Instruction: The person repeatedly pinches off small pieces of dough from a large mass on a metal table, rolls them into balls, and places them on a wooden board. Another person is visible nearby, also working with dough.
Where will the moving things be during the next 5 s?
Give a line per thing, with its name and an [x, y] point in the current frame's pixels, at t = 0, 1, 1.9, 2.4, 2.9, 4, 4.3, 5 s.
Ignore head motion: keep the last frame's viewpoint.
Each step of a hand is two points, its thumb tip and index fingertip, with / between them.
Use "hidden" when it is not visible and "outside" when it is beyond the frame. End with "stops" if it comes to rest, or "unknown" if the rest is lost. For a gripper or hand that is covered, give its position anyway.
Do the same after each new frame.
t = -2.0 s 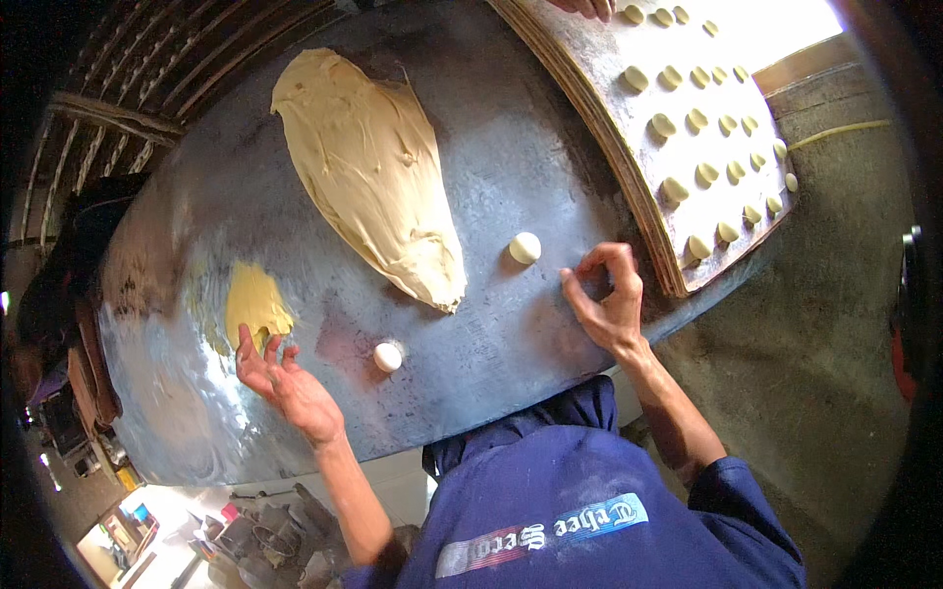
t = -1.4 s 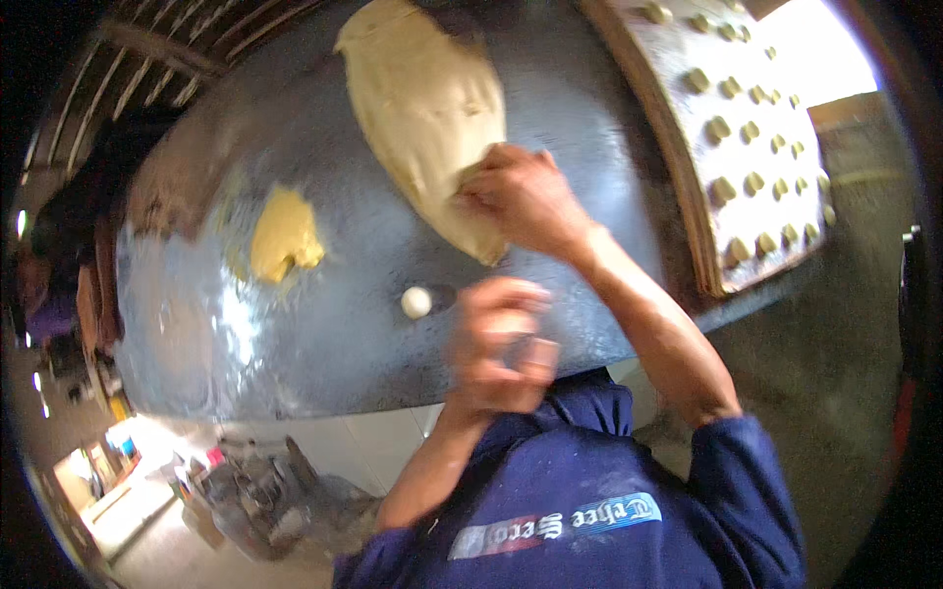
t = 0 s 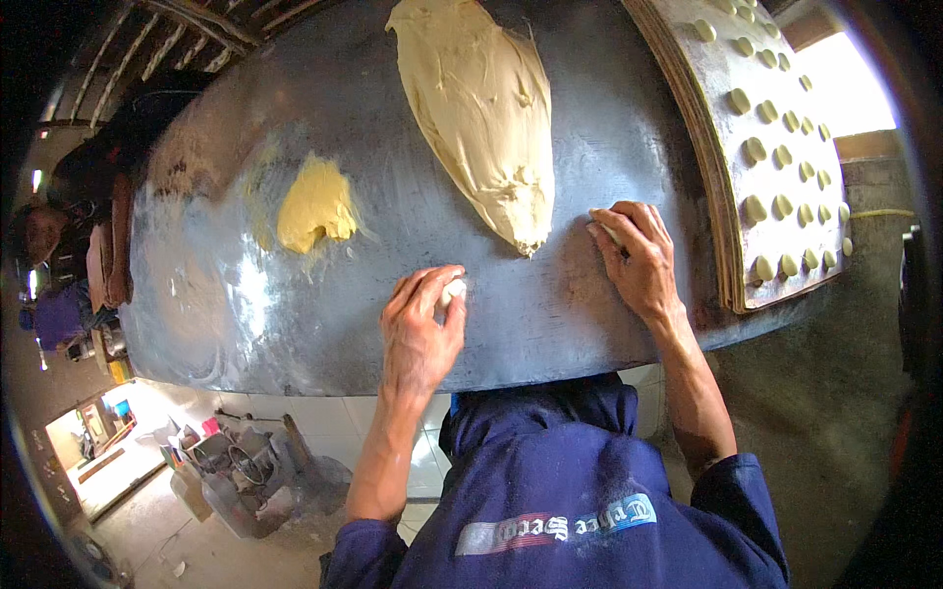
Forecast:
large dough mass: [479, 118] [479, 118] [479, 118] [479, 118] [496, 119] [493, 137] stops
small dough ball: [607, 233] hidden [846, 127] hidden hidden hidden hidden hidden
small dough ball: [451, 290] [484, 326] [388, 298] [447, 330] [447, 330] hidden hidden [435, 338]
left hand: [460, 302]/[460, 281] [493, 327]/[494, 330] [381, 274]/[352, 280] [542, 323]/[532, 334] [601, 252]/[625, 264] [499, 378]/[500, 373] [505, 373]/[504, 370] [471, 338]/[471, 342]
right hand: [605, 245]/[611, 220] [572, 258]/[562, 225] [867, 158]/[869, 162] [628, 340]/[625, 308] [642, 319]/[669, 297] [596, 358]/[572, 345] [587, 343]/[569, 315] [592, 291]/[582, 257]

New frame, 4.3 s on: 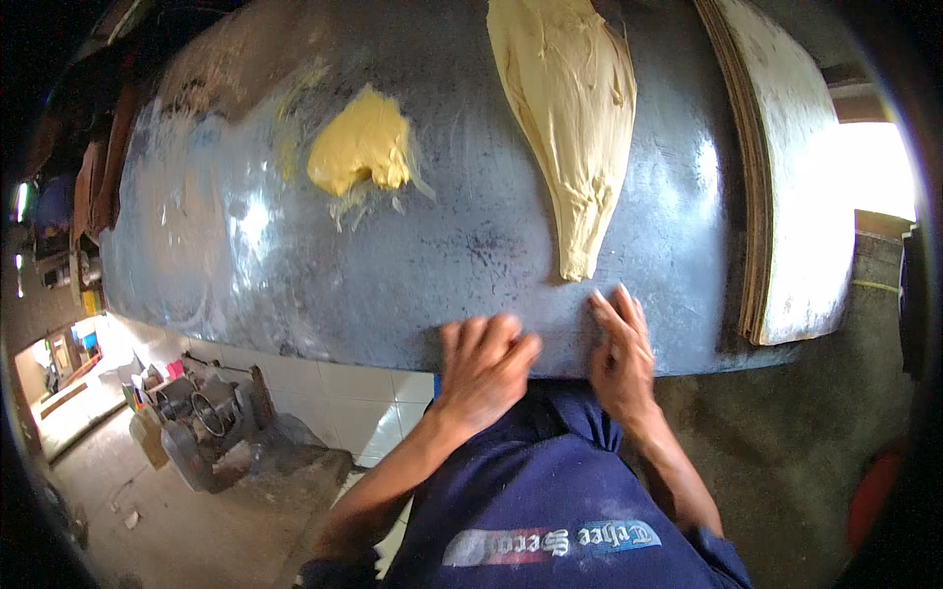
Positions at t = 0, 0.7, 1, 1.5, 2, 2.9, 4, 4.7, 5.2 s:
large dough mass: [567, 118] [567, 118] [567, 118] [567, 118] [567, 118] [552, 86] stops
small dough ball: hidden [462, 289] [454, 274] [652, 255] [789, 248] stops
small dough ball: hidden [643, 305] [634, 271] [779, 331] [781, 307] stops
left hand: [525, 341]/[527, 337] [495, 298]/[495, 301] [473, 288]/[478, 279] [781, 253]/[783, 221] [653, 288]/[667, 286] [455, 342]/[454, 355] [516, 268]/[520, 256] [532, 301]/[534, 289] [513, 239]/[510, 224]
right hand: [610, 324]/[600, 292] [624, 273]/[623, 236] [615, 261]/[633, 216] [748, 294]/[811, 307] [655, 310]/[679, 293] [459, 316]/[450, 292] [589, 281]/[607, 234] [622, 271]/[620, 241] [640, 220]/[645, 184]

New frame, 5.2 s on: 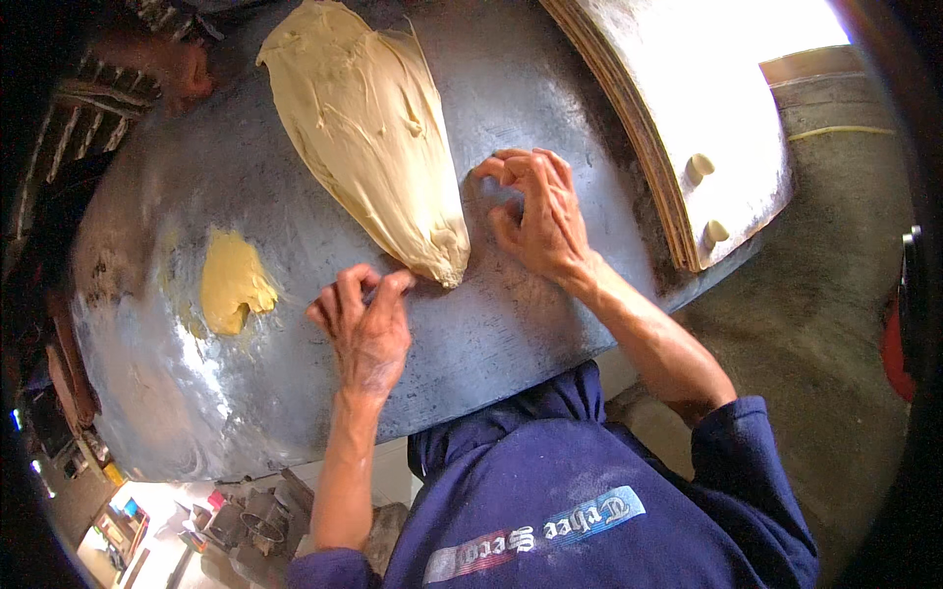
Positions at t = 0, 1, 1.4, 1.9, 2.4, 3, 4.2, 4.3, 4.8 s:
large dough mass: [365, 140] [365, 140] [365, 140] [365, 140] [365, 140] [365, 140] [371, 168] [371, 165] [366, 140]
small dough ball: hidden hidden hidden hidden [436, 262] [733, 168] stops
small dough ball: hidden hidden hidden hidden [583, 244] [742, 219] stops
small dough ball: hidden hidden hidden hidden hidden hidden [290, 470] [334, 398] [437, 376]
left hand: [408, 302]/[396, 293] [450, 324]/[438, 282] [411, 352]/[413, 345] [402, 318]/[402, 315] [471, 238]/[435, 209] [715, 252]/[683, 221] [304, 452]/[314, 416] [331, 407]/[345, 366] [446, 362]/[443, 341]
right hand: [521, 221]/[506, 186] [503, 308]/[477, 277] [537, 274]/[521, 249] [499, 230]/[479, 195] [571, 263]/[607, 200] [706, 268]/[739, 255] [430, 451]/[437, 425] [432, 450]/[438, 425] [521, 397]/[525, 327]

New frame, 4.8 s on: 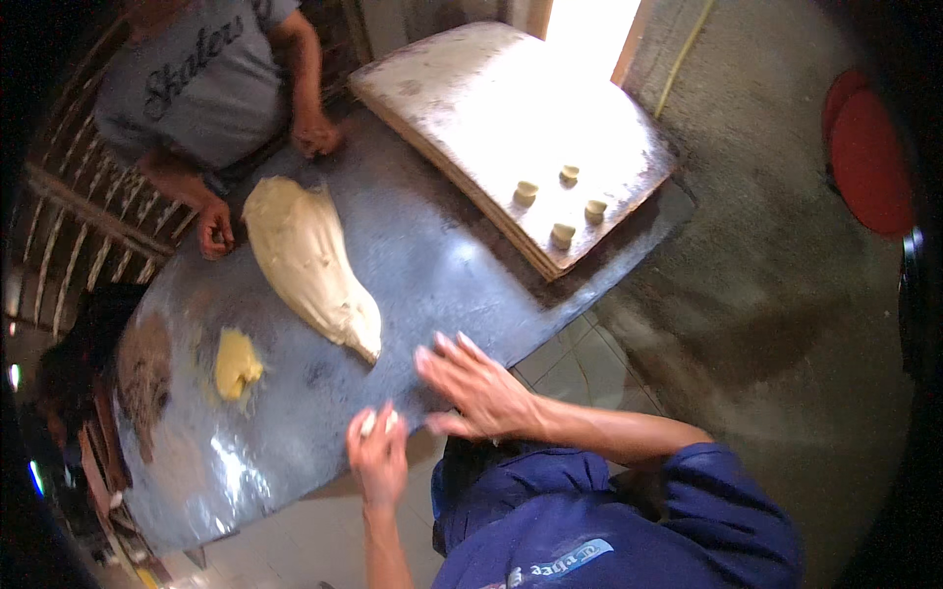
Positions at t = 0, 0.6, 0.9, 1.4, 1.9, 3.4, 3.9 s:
small dough ball: [377, 423] hidden hidden hidden [328, 394] [336, 426] [461, 194]
small dough ball: hidden hidden hidden [448, 300] hidden hidden [590, 228]
left hand: [382, 410]/[378, 395] [374, 401]/[366, 393] [365, 395]/[360, 386] [329, 377]/[312, 355] [312, 372]/[293, 363] [346, 408]/[343, 402] [481, 200]/[461, 170]
right hand: [437, 425]/[424, 365] [417, 342]/[386, 315] [420, 311]/[392, 280] [406, 310]/[405, 299] [339, 288]/[371, 288] [420, 324]/[397, 287] [560, 237]/[596, 188]

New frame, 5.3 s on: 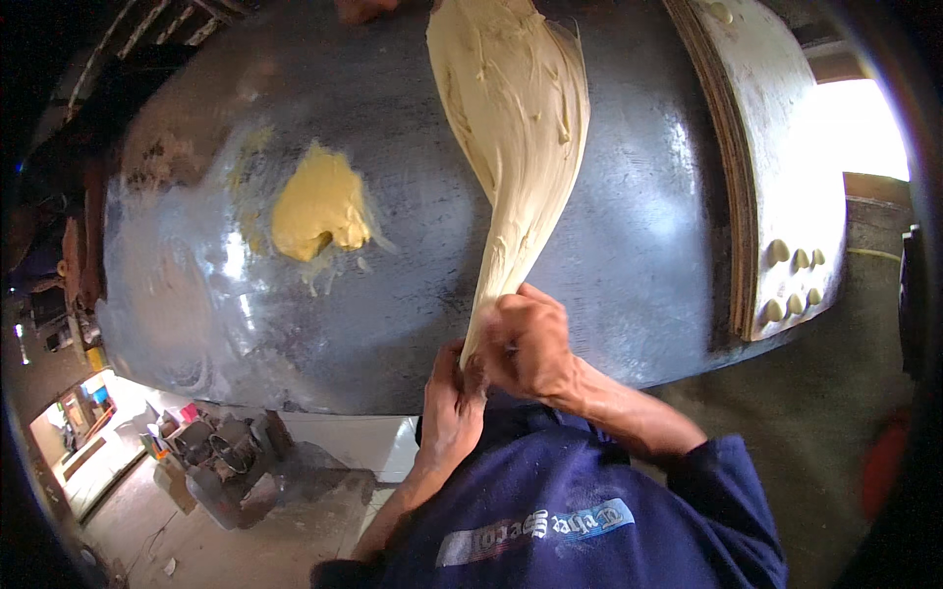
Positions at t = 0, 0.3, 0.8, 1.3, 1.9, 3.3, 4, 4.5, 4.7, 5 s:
large dough mass: [516, 133] [522, 121] [527, 136] [527, 136] [527, 136] [527, 136] [527, 136] [527, 136] [527, 136] [526, 77]
small dough ball: hidden [344, 419] [503, 352] hidden hidden hidden [737, 248] [830, 255] stops
small dough ball: hidden [515, 334] [596, 324] [609, 345] [623, 369] hidden [753, 314] [827, 293] stops
left hand: [486, 353]/[489, 359] [402, 410]/[426, 345] [532, 366]/[541, 350] [487, 333]/[497, 318] [494, 366]/[503, 354] [495, 310]/[495, 312] [755, 269]/[774, 239] [876, 271]/[867, 226] [742, 327]/[750, 312] [470, 291]/[477, 280]
right hand: [489, 351]/[512, 342] [479, 389]/[514, 352] [576, 381]/[587, 349] [633, 319]/[631, 288] [611, 324]/[608, 294] [619, 275]/[621, 242] [757, 310]/[803, 309] [838, 349]/[840, 353] [743, 316]/[760, 305] [529, 269]/[547, 248]

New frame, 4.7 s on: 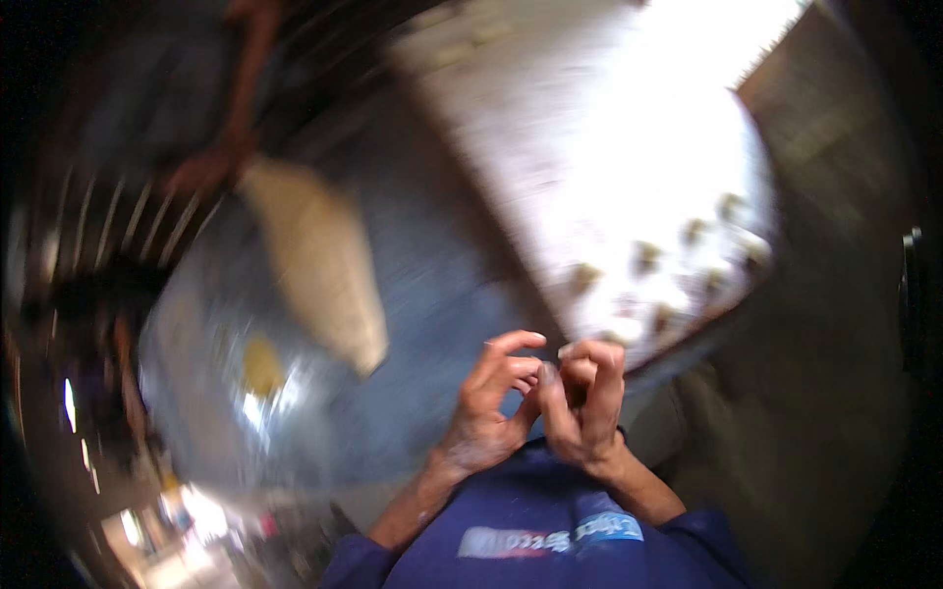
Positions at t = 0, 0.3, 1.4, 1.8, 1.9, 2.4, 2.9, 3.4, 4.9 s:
small dough ball: hidden hidden [337, 309] hidden hidden hidden hidden hidden [359, 413]
left hand: [533, 379]/[531, 363] [331, 399]/[340, 390] [352, 330]/[359, 302] [400, 400]/[397, 388] [414, 402]/[412, 389] [405, 400]/[400, 381] [404, 393]/[401, 381] [363, 374]/[349, 367] [375, 410]/[360, 398]
right hand: [552, 363]/[574, 342] [360, 378]/[357, 364] [384, 510]/[396, 470] [478, 376]/[460, 348] [473, 386]/[458, 359] [484, 367]/[460, 340] [472, 349]/[448, 321] [450, 358]/[439, 341] [439, 388]/[429, 355]

